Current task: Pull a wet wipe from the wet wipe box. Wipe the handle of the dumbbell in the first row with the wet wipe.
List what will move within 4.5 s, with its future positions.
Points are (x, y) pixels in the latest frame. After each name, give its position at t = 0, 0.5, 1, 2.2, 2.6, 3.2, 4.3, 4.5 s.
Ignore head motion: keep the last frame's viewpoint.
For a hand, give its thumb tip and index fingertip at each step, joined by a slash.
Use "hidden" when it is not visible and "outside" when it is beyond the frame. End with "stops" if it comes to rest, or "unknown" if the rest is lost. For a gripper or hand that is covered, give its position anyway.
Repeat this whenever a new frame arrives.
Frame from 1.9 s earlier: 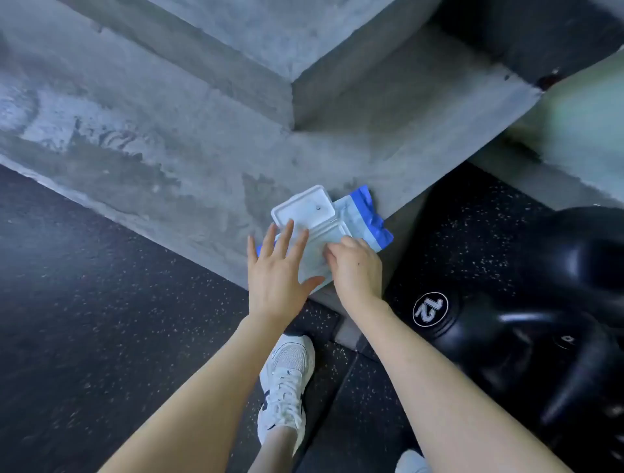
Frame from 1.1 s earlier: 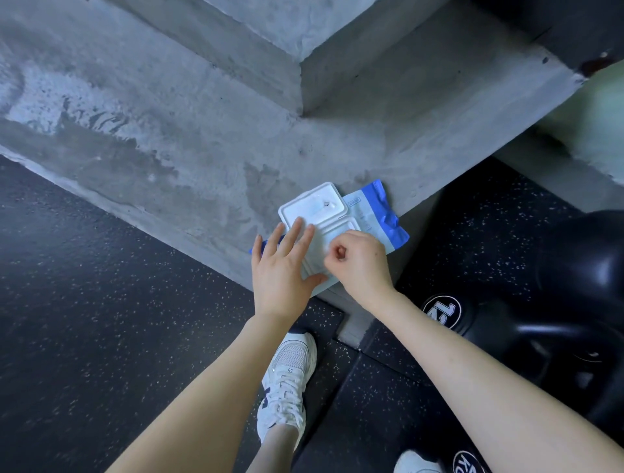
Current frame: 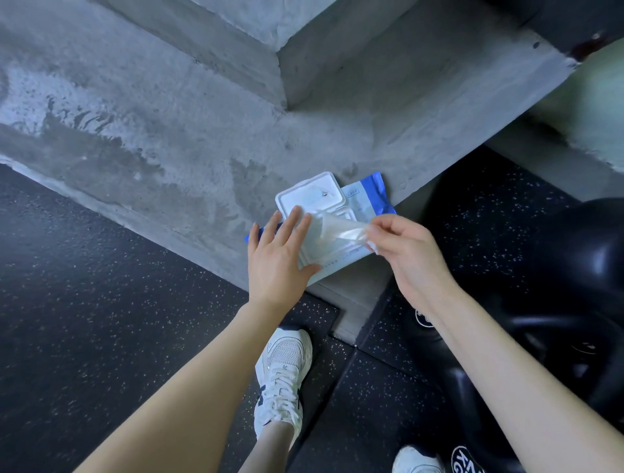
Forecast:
white wet wipe: (345, 230) (426, 273) hidden hidden hidden hidden hidden hidden
left hand: (316, 270)/(303, 218) (414, 258)/(442, 277) unknown
right hand: (362, 230)/(363, 232) (448, 282)/(431, 271) unknown

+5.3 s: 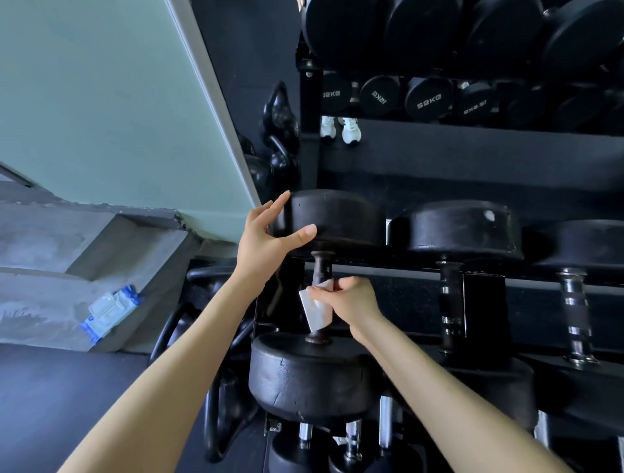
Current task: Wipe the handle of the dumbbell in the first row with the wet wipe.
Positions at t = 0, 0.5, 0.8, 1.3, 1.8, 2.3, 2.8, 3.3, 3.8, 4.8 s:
white wet wipe: (317, 306) (322, 307) (318, 306) (316, 288) (312, 270) (314, 271) (325, 270) (317, 330) (322, 330) (320, 301)
left hand: (314, 225)/(289, 188) (317, 226)/(289, 190) (315, 226)/(289, 188) (316, 226)/(289, 188) (315, 225)/(288, 188) (316, 225)/(289, 188) (315, 226)/(288, 189) (314, 224)/(287, 188) (314, 225)/(288, 189) (321, 288)/(318, 300)
right hand: (306, 288)/(315, 295) (315, 285)/(322, 296) (314, 301)/(323, 302) (326, 272)/(337, 292) (325, 251)/(324, 269) (324, 252)/(327, 272) (321, 262)/(321, 263) (311, 328)/(332, 330) (309, 327)/(315, 327) (339, 316)/(334, 309)

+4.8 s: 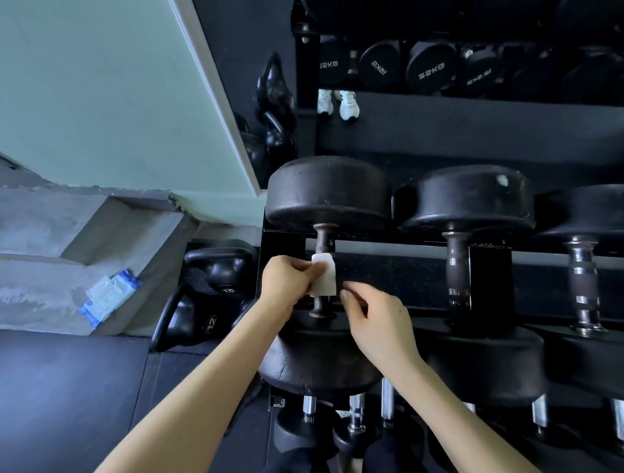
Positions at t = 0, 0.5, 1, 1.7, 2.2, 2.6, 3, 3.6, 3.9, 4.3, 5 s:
white wet wipe: (324, 274) (326, 254) (324, 246) (321, 242) (315, 296) (322, 284) (322, 246) (325, 247) (316, 285) (316, 296) (323, 295)
left hand: (324, 261)/(321, 274) (329, 241)/(314, 267) (326, 228)/(326, 244) (329, 228)/(323, 243) (329, 293)/(293, 291) (330, 272)/(303, 287) (328, 229)/(320, 244) (332, 232)/(312, 254) (336, 282)/(306, 291) (335, 298)/(318, 295) (333, 292)/(327, 294)
right hand: (345, 288)/(338, 282) (354, 294)/(339, 308) (355, 300)/(337, 311) (354, 302)/(339, 311) (355, 301)/(339, 309) (369, 299)/(356, 324) (365, 302)/(357, 318) (366, 305)/(348, 302) (365, 306)/(347, 302) (366, 307)/(349, 303) (367, 305)/(354, 301)

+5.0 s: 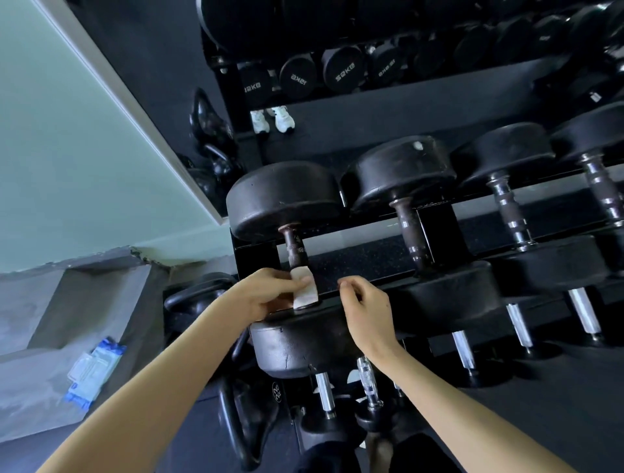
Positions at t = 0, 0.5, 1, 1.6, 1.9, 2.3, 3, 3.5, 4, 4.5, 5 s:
white wet wipe: (304, 287) (295, 259) (428, 226) (425, 214) (408, 233) (403, 214) (399, 217) (409, 226) (425, 258) (418, 256) (416, 242)
left hand: (312, 281)/(308, 285) (298, 253)/(286, 269) (425, 227)/(421, 216) (387, 171)/(376, 161) (408, 152)/(368, 145) stops
right hand: (343, 281)/(332, 282) (357, 275)/(345, 269) (434, 235)/(429, 215) (413, 206)/(418, 227) (402, 226)/(409, 230) (396, 205)/(408, 223) (392, 202)/(400, 218) (399, 223)/(401, 227) (413, 268)/(441, 259) (407, 263)/(408, 259) (400, 236)/(401, 240)

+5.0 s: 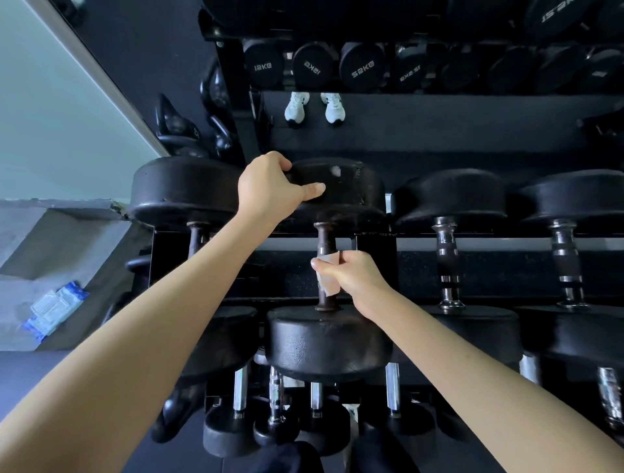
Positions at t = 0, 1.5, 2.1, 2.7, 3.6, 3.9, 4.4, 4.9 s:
white wet wipe: (329, 273) (323, 266) (332, 296) (326, 264) (322, 261) (330, 260) (327, 244) (327, 267)
left hand: (323, 180)/(288, 161) (322, 180)/(288, 161) (322, 180)/(287, 161) (322, 180)/(287, 160) (310, 253)/(306, 269) (331, 245)/(324, 264) (330, 230)/(325, 241) (329, 251)/(320, 271)
right hand: (311, 263)/(316, 266) (313, 255)/(330, 265) (317, 302)/(334, 303) (315, 256)/(318, 256) (333, 252)/(320, 254) (355, 259)/(349, 281) (359, 273)/(353, 298) (361, 285)/(356, 319)

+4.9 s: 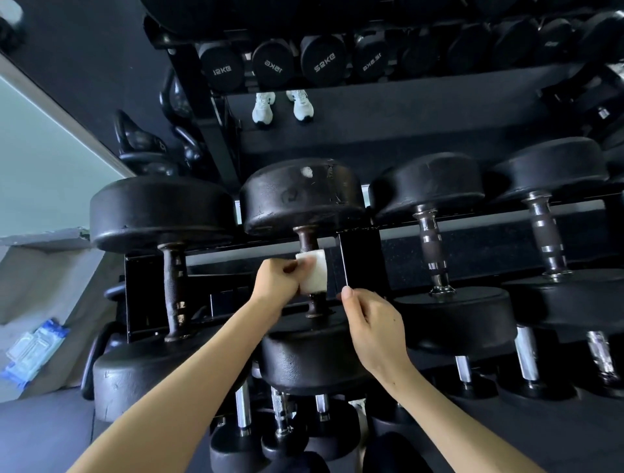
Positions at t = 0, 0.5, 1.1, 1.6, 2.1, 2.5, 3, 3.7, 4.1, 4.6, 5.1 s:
white wet wipe: (313, 271) (310, 245) (313, 286) (313, 290) (315, 288) (311, 298) (316, 299) (316, 283) (308, 268) (306, 248) (291, 288)
left hand: (313, 254)/(306, 276) (308, 229)/(307, 246) (326, 296)/(301, 299) (317, 279)/(314, 295) (318, 268)/(311, 267) (326, 296)/(306, 298) (327, 295)/(304, 294) (328, 266)/(316, 272) (315, 254)/(308, 278) (313, 235)/(302, 252) (313, 276)/(293, 286)
right hand: (349, 286)/(349, 321) (348, 290)/(348, 321) (345, 292)/(355, 327) (348, 290)/(358, 327) (354, 290)/(348, 312) (356, 292)/(345, 311) (366, 292)/(349, 301) (363, 294)/(347, 298) (363, 298)/(348, 301) (362, 294)/(353, 313) (371, 287)/(369, 315)

